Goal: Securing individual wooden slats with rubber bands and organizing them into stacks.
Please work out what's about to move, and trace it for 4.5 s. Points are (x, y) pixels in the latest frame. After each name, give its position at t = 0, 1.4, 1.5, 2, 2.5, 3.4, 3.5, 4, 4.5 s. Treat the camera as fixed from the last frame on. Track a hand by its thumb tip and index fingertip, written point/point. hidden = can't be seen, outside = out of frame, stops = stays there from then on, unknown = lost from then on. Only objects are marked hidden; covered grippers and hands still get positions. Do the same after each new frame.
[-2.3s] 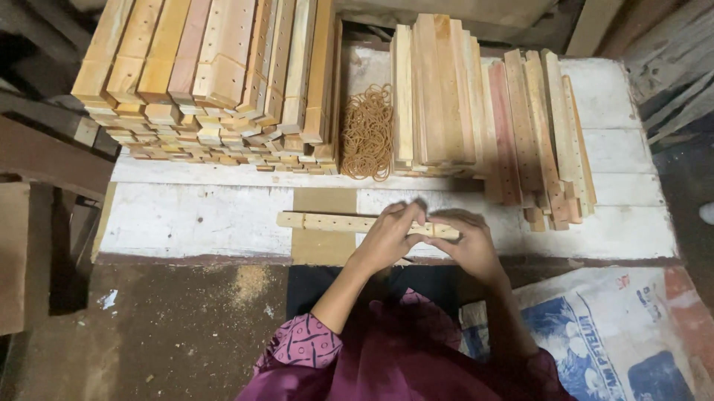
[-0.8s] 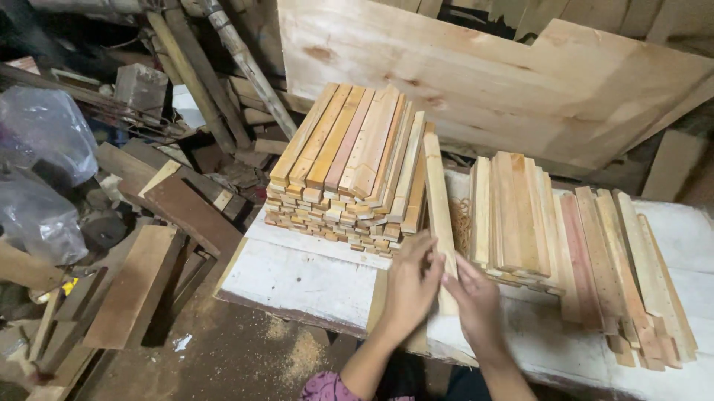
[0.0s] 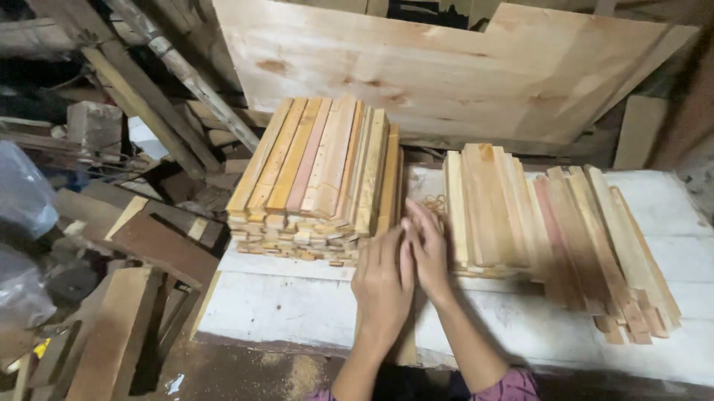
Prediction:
pair of pale drilled wooden slats: (615, 229) (615, 229) (613, 237) (613, 249) (617, 247) (477, 334) (455, 340) (429, 331) (431, 322)
left hand: (406, 243)/(399, 229) (637, 300)/(611, 278) (636, 299)/(609, 280) (607, 293)/(591, 276) (612, 284)/(597, 276) (401, 360)/(407, 342) (382, 363)/(388, 348) (372, 332)/(357, 310) (375, 329)/(351, 303)
right hand: (403, 222)/(404, 199) (616, 306)/(634, 298) (607, 319)/(625, 308) (629, 305)/(641, 286) (639, 296)/(642, 285) (532, 343)/(558, 312) (515, 346)/(534, 312) (509, 358)/(514, 333) (505, 349)/(518, 324)

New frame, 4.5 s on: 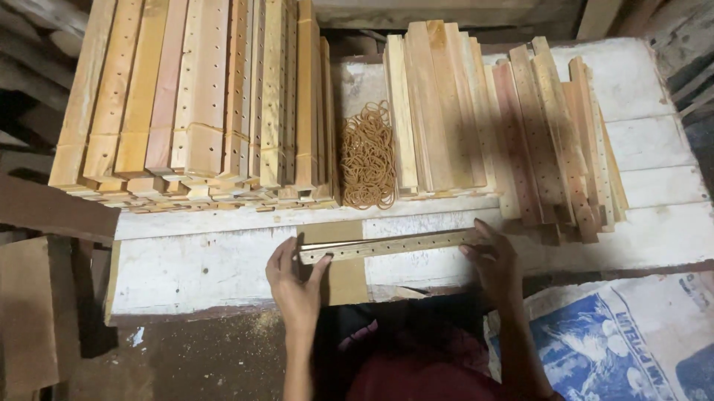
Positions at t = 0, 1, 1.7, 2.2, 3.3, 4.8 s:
pair of pale drilled wooden slats: (388, 245) (360, 242) (359, 242) (357, 243) (347, 245) (356, 239)
tan rubber band: hidden hidden hidden hidden (399, 213) (414, 249)
left hand: (329, 261)/(298, 237) (285, 261)/(265, 246) (418, 250)/(414, 226) (415, 247)/(413, 227) (400, 224)/(380, 196) (419, 244)/(414, 219)
right hand: (464, 254)/(477, 226) (442, 237)/(449, 221) (451, 236)/(449, 222) (451, 234)/(451, 221) (411, 217)/(408, 201) (407, 267)/(417, 247)

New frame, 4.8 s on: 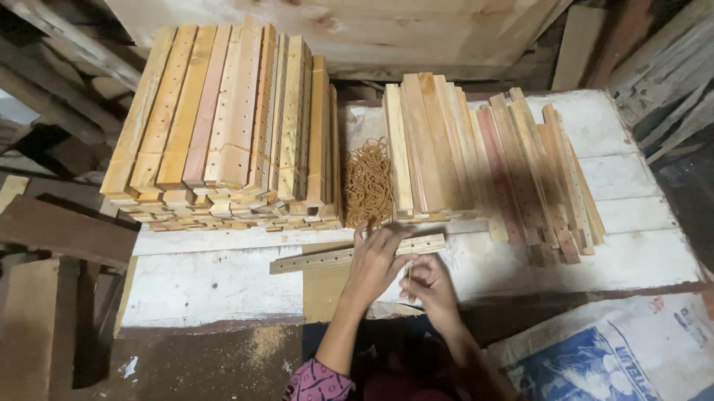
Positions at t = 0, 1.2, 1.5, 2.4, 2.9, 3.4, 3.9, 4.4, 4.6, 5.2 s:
pair of pale drilled wooden slats: (355, 255) (354, 265) (356, 265) (352, 265) (350, 268) (419, 245) (360, 258) (348, 267) stops
tan rubber band: (409, 267) (420, 263) (421, 262) hidden hidden (390, 319) (295, 268) (291, 276) (296, 271) (295, 271)
left hand: (413, 259)/(408, 236) (413, 281)/(405, 259) (418, 278)/(414, 254) (404, 275)/(404, 257) (379, 288)/(385, 293) (415, 287)/(406, 264) (347, 266)/(353, 257) (392, 275)/(384, 256) stops
right hand: (403, 285)/(411, 266) (440, 269)/(434, 264) (431, 275)/(440, 243) (413, 278)/(406, 255) (399, 283)/(394, 264) (424, 290)/(414, 274) (439, 250)/(441, 240) (393, 241)/(389, 231) (368, 219)/(359, 207) (370, 187)/(363, 186)

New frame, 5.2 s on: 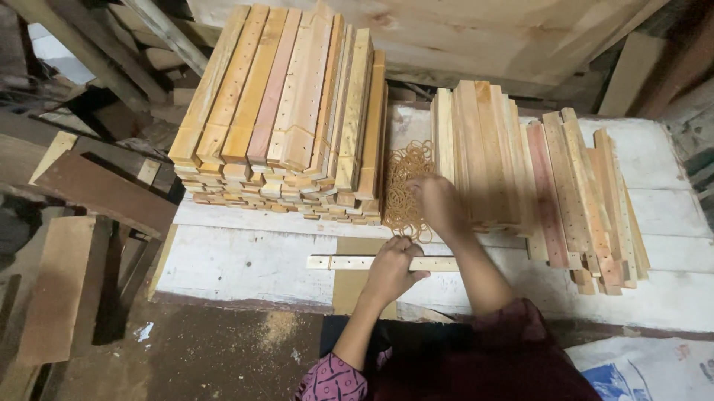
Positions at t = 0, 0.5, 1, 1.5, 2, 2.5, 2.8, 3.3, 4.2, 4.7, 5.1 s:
tan rubber band: hidden (416, 186) (449, 244) (463, 261) (470, 265) (462, 270) (465, 271) (461, 260) (461, 275) (451, 262) (448, 266)
left hand: (427, 277)/(421, 259) (434, 267)/(421, 244) (445, 253)/(444, 244) (451, 261)/(447, 269) (468, 271)/(472, 262) (454, 272)/(462, 270) (462, 278)/(461, 269) (452, 270)/(450, 268) (452, 274)/(448, 272) (446, 271)/(445, 267) (443, 268)/(442, 256)
right hand: (414, 191)/(407, 189) (411, 182)/(410, 183) (456, 243)/(450, 247) (496, 263)/(487, 265) (482, 261)/(474, 260) (477, 262)/(470, 263) (472, 264)/(468, 265) (470, 269)/(471, 259) (464, 271)/(467, 272) (456, 268)/(454, 255) (454, 274)/(451, 267)

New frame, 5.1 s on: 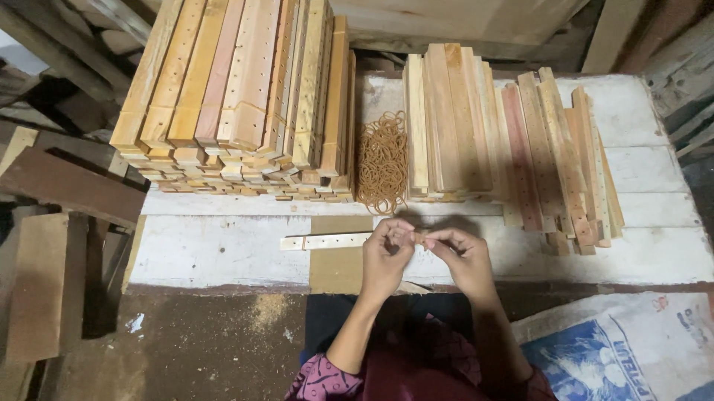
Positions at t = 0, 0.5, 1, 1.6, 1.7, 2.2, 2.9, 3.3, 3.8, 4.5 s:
pair of pale drilled wooden slats: (363, 239) (363, 239) (365, 240) (370, 236) (370, 235) (374, 251) stops
tan rubber band: (419, 237) (433, 250) (451, 237) (430, 262) (430, 273) (437, 251) (434, 254) stops
left hand: (415, 240)/(412, 227) (419, 244)/(415, 221) (420, 250)/(416, 228) (428, 240)/(423, 219) (428, 239)/(422, 216) (437, 263)/(434, 239) (429, 267)/(426, 249) (424, 268)/(422, 251) stops
right hand: (426, 244)/(424, 237) (463, 241)/(462, 236) (447, 239)/(457, 225) (427, 293)/(421, 297) (467, 291)/(447, 308) (452, 250)/(446, 230) (431, 266)/(425, 245) (429, 270)/(426, 248) (431, 269)/(426, 246) (428, 272)/(422, 250)

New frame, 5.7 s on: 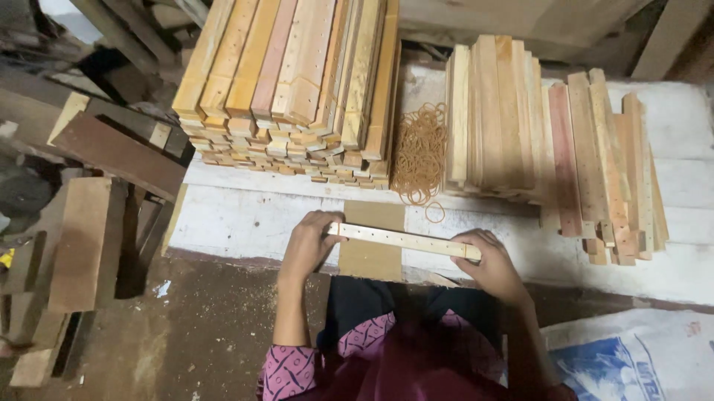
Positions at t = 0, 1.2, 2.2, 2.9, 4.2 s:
pair of pale drilled wooden slats: (402, 239) outside (293, 0) (288, 12) (288, 12)
tan rubber band: (339, 229) outside outside outside hidden
tan rubber band: (464, 251) hidden hidden (279, 56) hidden
left hand: (345, 239)/(342, 222) (326, 74)/(293, 38) (285, 30)/(284, 18) (538, 219)/(546, 213) (610, 232)/(619, 210)
right hand: (453, 259)/(452, 241) (312, 105)/(324, 48) (267, 55)/(292, 16) (519, 230)/(527, 221) (617, 210)/(627, 192)

